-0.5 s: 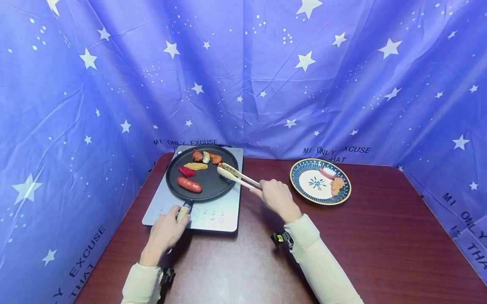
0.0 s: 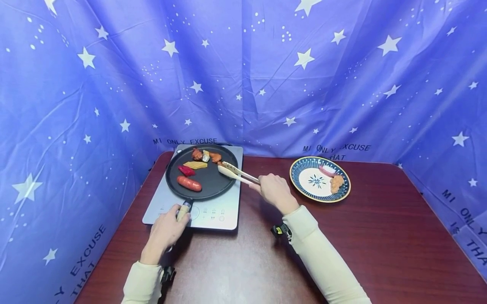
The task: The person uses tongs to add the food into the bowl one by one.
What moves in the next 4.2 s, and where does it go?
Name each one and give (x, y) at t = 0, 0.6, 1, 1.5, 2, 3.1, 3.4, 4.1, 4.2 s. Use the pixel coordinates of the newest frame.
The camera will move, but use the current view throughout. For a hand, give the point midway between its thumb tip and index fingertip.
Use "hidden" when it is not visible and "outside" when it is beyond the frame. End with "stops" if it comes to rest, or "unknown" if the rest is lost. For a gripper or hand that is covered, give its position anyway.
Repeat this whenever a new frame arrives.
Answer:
cream kitchen tongs: (245, 177) (243, 175) (242, 174) (241, 172) (240, 171) (238, 164) (240, 165) (247, 162) (252, 161)
brown chicken wing: (227, 166) (225, 164) (225, 163) (224, 160) stops
right hand: (263, 188) (260, 185) (257, 183) (255, 180) (253, 177) (251, 172) (253, 172) (261, 170) (266, 169)

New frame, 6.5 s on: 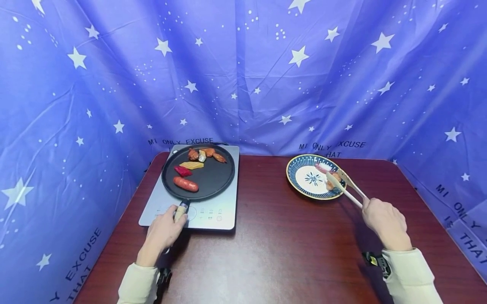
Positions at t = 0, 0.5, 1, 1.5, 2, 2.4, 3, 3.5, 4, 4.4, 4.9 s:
cream kitchen tongs: (352, 191) (342, 188) (348, 190) (343, 191) (345, 193) (347, 194) (340, 195) (334, 194) (333, 190) (329, 187) (324, 184)
golden fried chicken drumstick: (333, 180) (326, 176) (330, 179) (325, 180) (326, 180) (328, 181) (319, 178) (313, 178) (311, 172) (307, 169) (301, 163)
right hand: (378, 208) (365, 201) (372, 204) (365, 203) (368, 207) (365, 209) (356, 209) (351, 207) (351, 205) (347, 202) (342, 199)

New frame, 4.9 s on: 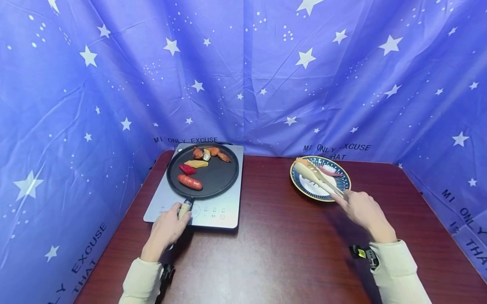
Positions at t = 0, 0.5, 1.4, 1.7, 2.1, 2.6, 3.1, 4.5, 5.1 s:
cream kitchen tongs: (328, 186) (313, 180) (286, 173) (279, 173) (276, 173) (270, 174) (259, 178) (248, 184) (247, 184)
golden fried chicken drumstick: (305, 164) (290, 157) (264, 150) (257, 150) (254, 150) (248, 151) (236, 158) (225, 165) (224, 165)
right hand: (346, 201) (331, 195) (304, 188) (296, 188) (293, 188) (287, 188) (275, 192) (263, 196) (261, 196)

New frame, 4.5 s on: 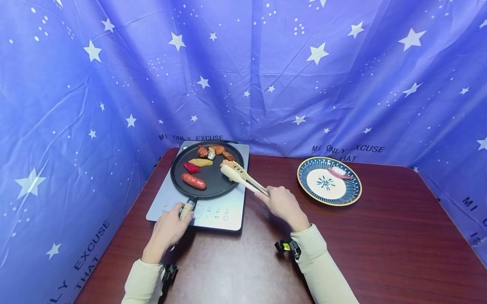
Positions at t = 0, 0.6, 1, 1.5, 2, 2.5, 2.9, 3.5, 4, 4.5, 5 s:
cream kitchen tongs: (253, 185) (252, 185) (251, 183) (248, 181) (248, 180) (246, 178) (245, 175) (242, 172) (240, 170) (238, 169) (236, 167)
golden fried chicken drumstick: (230, 165) (229, 165) (227, 165) (226, 166) (225, 165) (224, 163) (223, 162) (220, 160) (219, 158) (217, 156) (215, 155)
right hand: (268, 198) (267, 198) (266, 195) (264, 192) (262, 190) (262, 187) (259, 184) (256, 181) (253, 179) (251, 177) (249, 176)

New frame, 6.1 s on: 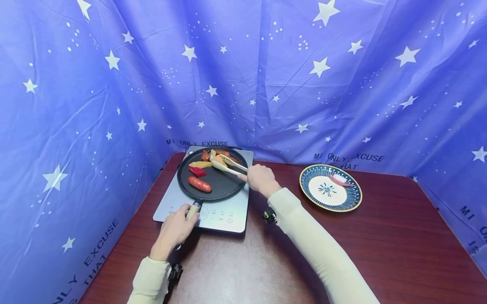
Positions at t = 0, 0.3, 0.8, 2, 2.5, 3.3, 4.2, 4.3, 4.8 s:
cream kitchen tongs: (241, 171) (243, 167) (265, 167) (339, 178) (356, 186) (360, 189) (357, 193) (357, 194) (354, 195)
right hand: (252, 179) (256, 175) (281, 175) (354, 186) (376, 195) (380, 197) (372, 204) (373, 205) (370, 208)

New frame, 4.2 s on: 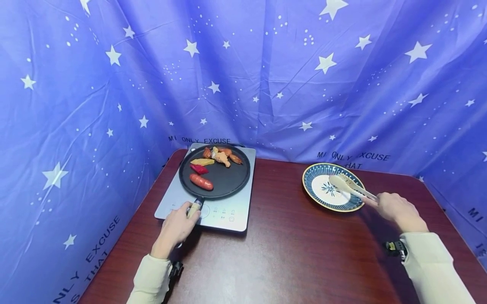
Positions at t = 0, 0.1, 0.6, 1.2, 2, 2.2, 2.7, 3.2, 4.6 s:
cream kitchen tongs: (362, 193) (362, 194) (358, 195) (353, 200) (346, 201) (347, 200) (346, 197) (343, 192) (290, 177)
pink and white pork belly slice: (341, 181) (341, 181) (337, 182) (329, 184) (323, 183) (323, 182) (322, 178) (316, 172) (264, 162)
right hand: (378, 205) (378, 206) (375, 209) (369, 213) (362, 215) (362, 214) (365, 212) (361, 207) (310, 191)

